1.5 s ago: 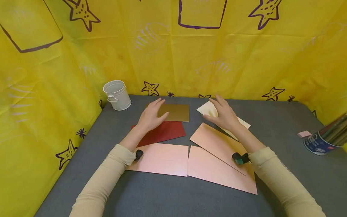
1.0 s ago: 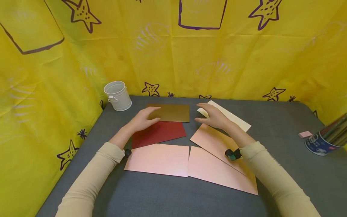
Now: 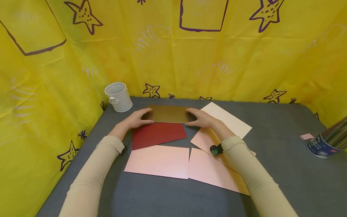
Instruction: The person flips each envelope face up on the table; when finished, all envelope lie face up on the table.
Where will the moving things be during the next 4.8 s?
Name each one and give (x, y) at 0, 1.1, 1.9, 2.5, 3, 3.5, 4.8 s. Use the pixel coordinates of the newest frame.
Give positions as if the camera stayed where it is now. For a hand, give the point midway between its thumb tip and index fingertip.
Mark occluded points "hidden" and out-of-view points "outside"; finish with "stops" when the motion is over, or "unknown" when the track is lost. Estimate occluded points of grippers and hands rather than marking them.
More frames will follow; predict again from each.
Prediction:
gold-brown envelope: (169, 114) (168, 114) (168, 114) (168, 113) (169, 111) (169, 109) (166, 104)
left hand: (149, 116) (149, 117) (149, 117) (149, 115) (149, 112) (146, 108) (140, 107)

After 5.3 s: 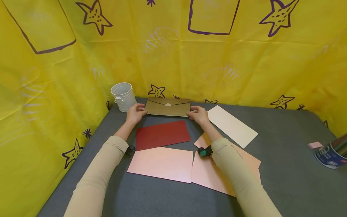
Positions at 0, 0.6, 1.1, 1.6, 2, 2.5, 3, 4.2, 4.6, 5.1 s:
left hand: (142, 108) (141, 109) (142, 111) (143, 113) (145, 113) (144, 113) (143, 121) (141, 141) stops
right hand: (187, 110) (184, 112) (184, 112) (184, 112) (184, 112) (184, 112) (184, 116) (179, 135) stops

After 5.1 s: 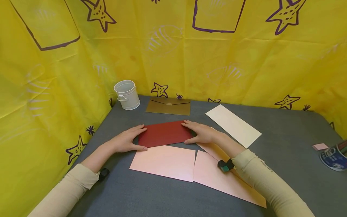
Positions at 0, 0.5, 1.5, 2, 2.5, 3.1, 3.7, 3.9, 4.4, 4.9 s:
red envelope: (165, 133) (165, 133) (167, 127) (168, 125) (168, 126) (168, 123) (164, 125) stops
left hand: (144, 139) (144, 139) (141, 130) (141, 122) (140, 128) (138, 126) (136, 125) (137, 127) stops
right hand: (181, 134) (181, 134) (184, 127) (187, 123) (188, 126) (190, 130) (187, 128) (186, 128) stops

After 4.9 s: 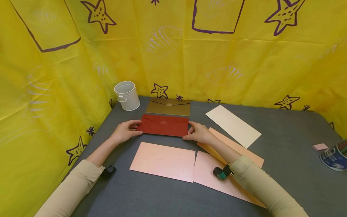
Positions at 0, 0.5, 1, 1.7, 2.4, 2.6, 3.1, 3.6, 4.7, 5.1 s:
left hand: (139, 128) (140, 129) (140, 130) (140, 130) (140, 131) (141, 131) (148, 142) (148, 158) (146, 160) (145, 160)
right hand: (184, 130) (184, 130) (184, 130) (183, 130) (185, 130) (186, 130) (189, 134) (183, 157) (182, 168) (182, 169)

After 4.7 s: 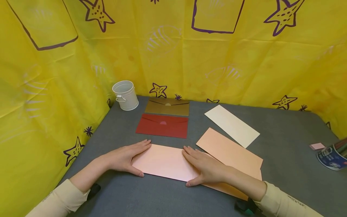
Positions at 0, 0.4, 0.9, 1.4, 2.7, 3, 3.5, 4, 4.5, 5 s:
pink envelope: (164, 162) (163, 162) (161, 162) (159, 158) (154, 151) stops
left hand: (145, 161) (144, 161) (142, 162) (136, 157) (127, 141) (127, 143) (128, 144) (129, 146) (134, 143) (177, 136)
right hand: (182, 169) (181, 170) (180, 171) (181, 165) (182, 160) (181, 160) (182, 159) (183, 160) (193, 152) (224, 137)

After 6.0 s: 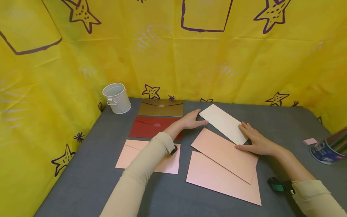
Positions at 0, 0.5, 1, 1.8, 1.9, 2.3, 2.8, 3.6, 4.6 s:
cream-white envelope: (225, 124) (224, 123) (224, 124) (226, 127) (225, 126) (220, 125) (218, 126) (218, 123) (210, 107)
left hand: (202, 115) (202, 116) (200, 115) (200, 118) (198, 118) (192, 115) (188, 126) (188, 126) (183, 110)
right hand: (238, 136) (238, 136) (238, 137) (241, 133) (242, 131) (237, 128) (236, 135) (237, 137) (230, 114)

